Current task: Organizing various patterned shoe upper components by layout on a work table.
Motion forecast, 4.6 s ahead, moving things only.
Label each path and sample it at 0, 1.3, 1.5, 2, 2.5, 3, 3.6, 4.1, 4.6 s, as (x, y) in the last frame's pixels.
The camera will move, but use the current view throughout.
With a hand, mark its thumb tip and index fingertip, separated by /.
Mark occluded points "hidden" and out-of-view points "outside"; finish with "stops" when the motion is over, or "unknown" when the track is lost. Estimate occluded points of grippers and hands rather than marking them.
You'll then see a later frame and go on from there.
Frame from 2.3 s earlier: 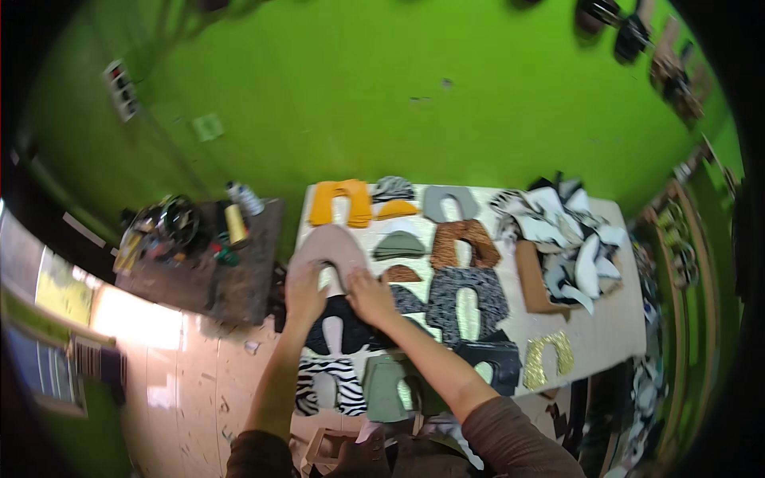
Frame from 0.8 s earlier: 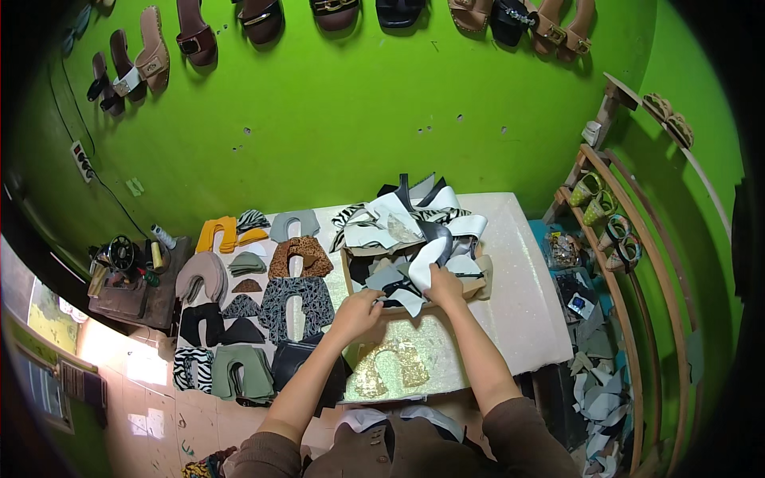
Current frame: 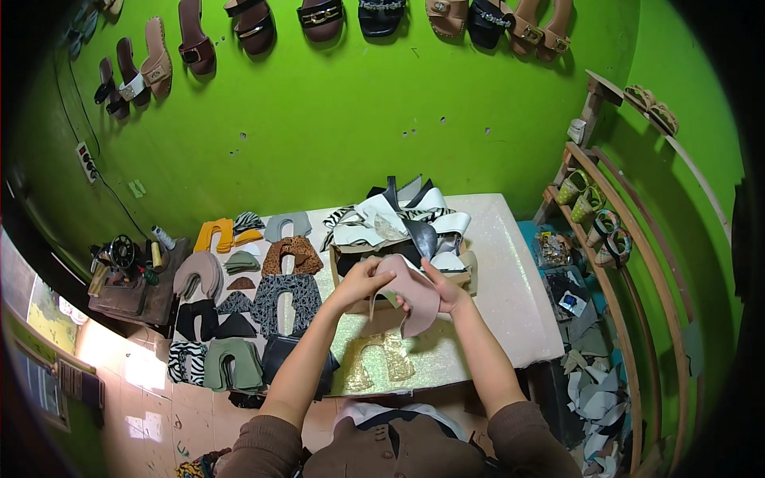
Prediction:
dusty pink U-shaped shoe upper: (410, 288) (259, 290) (222, 292) (196, 267) stops
grey U-shaped shoe upper: (371, 273) (371, 273) (371, 273) (371, 273) (371, 273) (371, 273) (371, 273) (370, 270) (376, 250)
left hand: (395, 272)/(392, 263) (249, 315)/(254, 297) (217, 316)/(222, 302) (190, 280)/(195, 272) (205, 298)/(201, 283) (256, 320)/(260, 308) (328, 301)/(332, 288) (356, 295)/(357, 284) (368, 265)/(361, 255)
right hand: (424, 259)/(394, 282) (297, 292)/(280, 288) (257, 296)/(243, 292) (219, 271)/(214, 268) (212, 303)/(214, 289) (260, 321)/(260, 314) (355, 290)/(357, 282) (372, 285)/(382, 282) (383, 247)/(374, 241)

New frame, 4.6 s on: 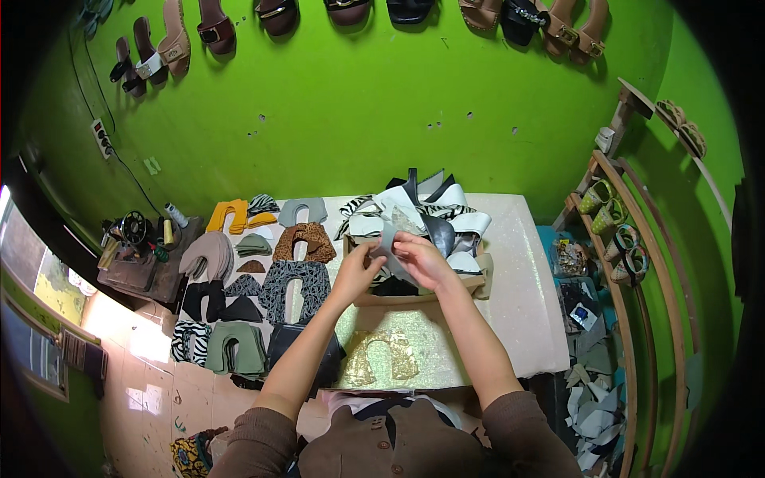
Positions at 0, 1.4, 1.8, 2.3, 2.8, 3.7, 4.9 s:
grey U-shaped shoe upper: (390, 245) (354, 286) (350, 284) (361, 276) (369, 263) (386, 272) (304, 221)
left hand: (380, 260)/(374, 248) (346, 277)/(342, 278) (343, 279)/(341, 279) (342, 272)/(344, 273) (343, 253)/(356, 250) (370, 278)/(375, 267) (283, 231)/(290, 230)
right hand: (398, 243)/(388, 236) (397, 270)/(398, 261) (404, 267)/(403, 263) (434, 221)/(434, 220) (432, 208)/(432, 210) (422, 278)/(419, 279) (325, 229)/(319, 224)

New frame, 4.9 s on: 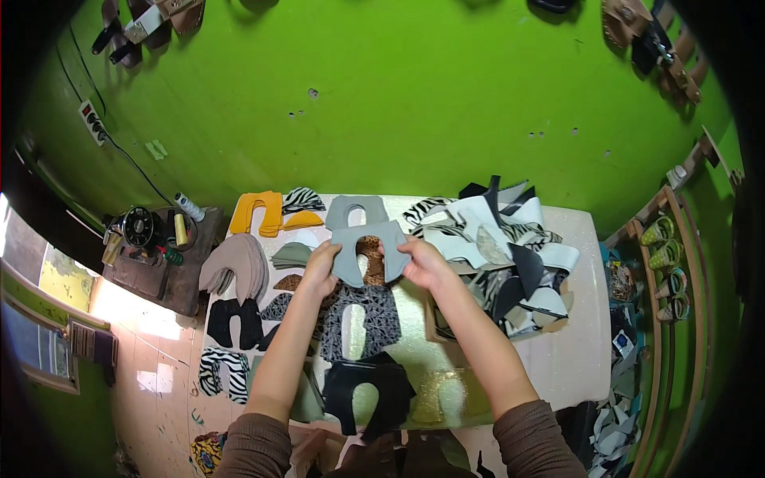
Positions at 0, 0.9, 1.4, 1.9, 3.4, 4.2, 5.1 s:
grey U-shaped shoe upper: (369, 233) (358, 202) stops
black leather shoe upper: hidden hidden (458, 290) (483, 259) (383, 366) (375, 367) (375, 358)
left hand: (340, 244)/(347, 240) (357, 233)/(356, 219) (456, 299)/(454, 272) (476, 270)/(474, 260) (353, 381)/(340, 366) (345, 388)/(339, 364) (365, 381)/(362, 351)
right hand: (397, 245)/(386, 236) (377, 247)/(381, 226) (483, 288)/(471, 265) (509, 272)/(509, 261) (417, 392)/(425, 359) (401, 398)/(413, 375) (381, 376)/(382, 359)

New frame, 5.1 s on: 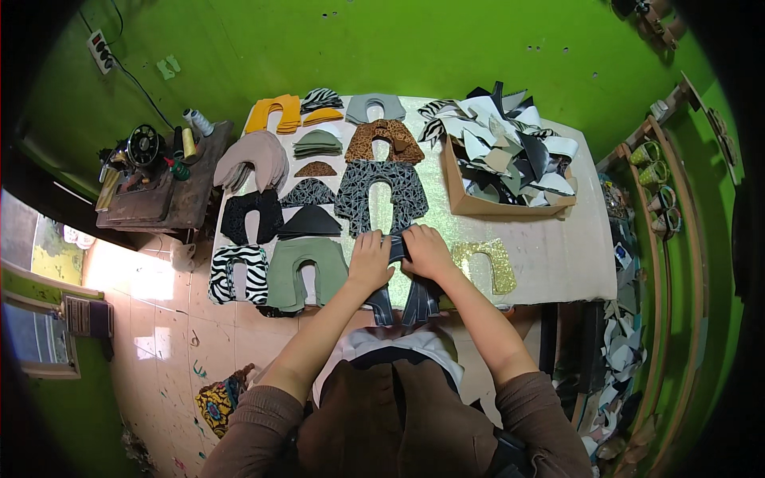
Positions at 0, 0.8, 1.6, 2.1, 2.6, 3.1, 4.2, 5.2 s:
bunch of black leather shoe uppers: hidden hidden hidden hidden hidden hidden (484, 109) (550, 73)
white-backed zebra print shoe upper: hidden hidden hidden hidden hidden hidden (486, 117) (517, 109)
left hand: (391, 269)/(388, 233) (393, 263)/(388, 242) (392, 265)/(388, 243) (390, 265)/(384, 244) (396, 267)/(389, 236) (416, 254)/(412, 225) (489, 143)/(482, 136) (497, 95)/(488, 84)
right hand: (407, 260)/(408, 240) (410, 264)/(417, 243) (411, 265)/(418, 238) (409, 266)/(415, 237) (406, 264)/(412, 235) (442, 241)/(445, 218) (486, 118)/(486, 115) (554, 82)/(552, 78)

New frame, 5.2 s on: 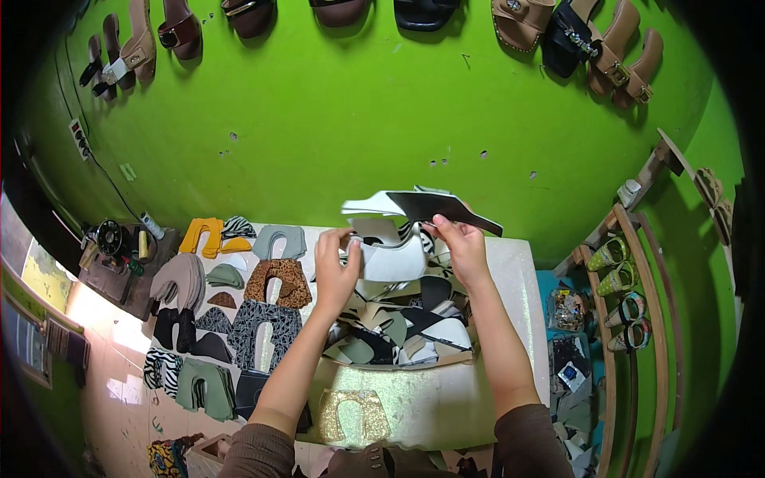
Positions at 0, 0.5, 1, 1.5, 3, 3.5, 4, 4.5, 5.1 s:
bunch of black leather shoe uppers: (430, 209) (389, 323) (398, 316) (405, 285) (393, 295) (397, 303) (406, 314) (400, 318) (372, 386)
white-backed zebra print shoe upper: (390, 259) (364, 276) (355, 285) (359, 300) stops
left hand: (361, 248)/(354, 233) (378, 307)/(389, 298) (379, 307)/(365, 295) (373, 301)/(368, 291) (368, 293)/(376, 283) (389, 316)/(390, 293) (359, 308)/(380, 308) (365, 337)/(379, 328) (348, 405)/(356, 392)
right hand: (435, 221)/(434, 214) (420, 317)/(404, 314) (412, 305)/(397, 295) (433, 278)/(415, 288) (409, 302)/(409, 293) (414, 287)/(420, 285) (431, 320)/(419, 298) (437, 333)/(423, 331) (390, 406)/(420, 359)

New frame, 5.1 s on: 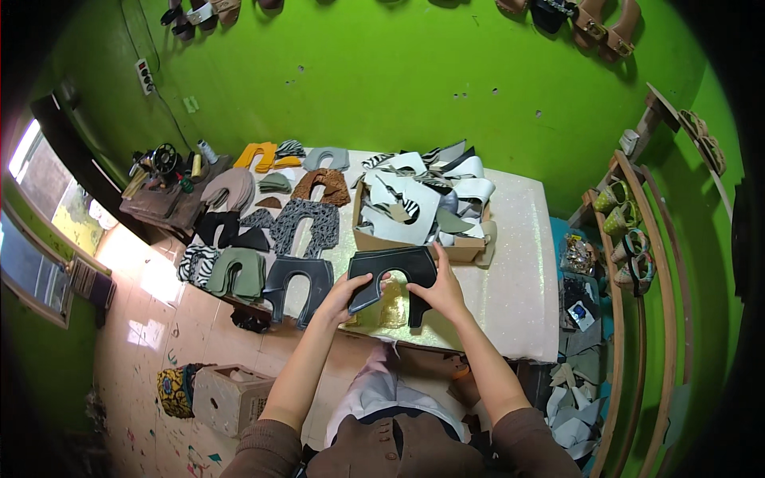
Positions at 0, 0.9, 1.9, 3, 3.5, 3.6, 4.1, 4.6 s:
bunch of black leather shoe uppers: (393, 262) (298, 269) stops
left hand: (370, 275)/(378, 268) (295, 296)/(280, 262) (308, 288)/(305, 264) (307, 287)/(304, 272) (309, 288)/(307, 260) (309, 292)/(307, 263) (318, 282)/(319, 258) (395, 239)/(398, 226)
right hand: (408, 287)/(437, 241) (316, 297)/(339, 267) (319, 288)/(326, 264) (320, 291)/(327, 272) (315, 288)/(325, 264) (316, 290)/(324, 267) (324, 283)/(330, 267) (426, 233)/(423, 222)

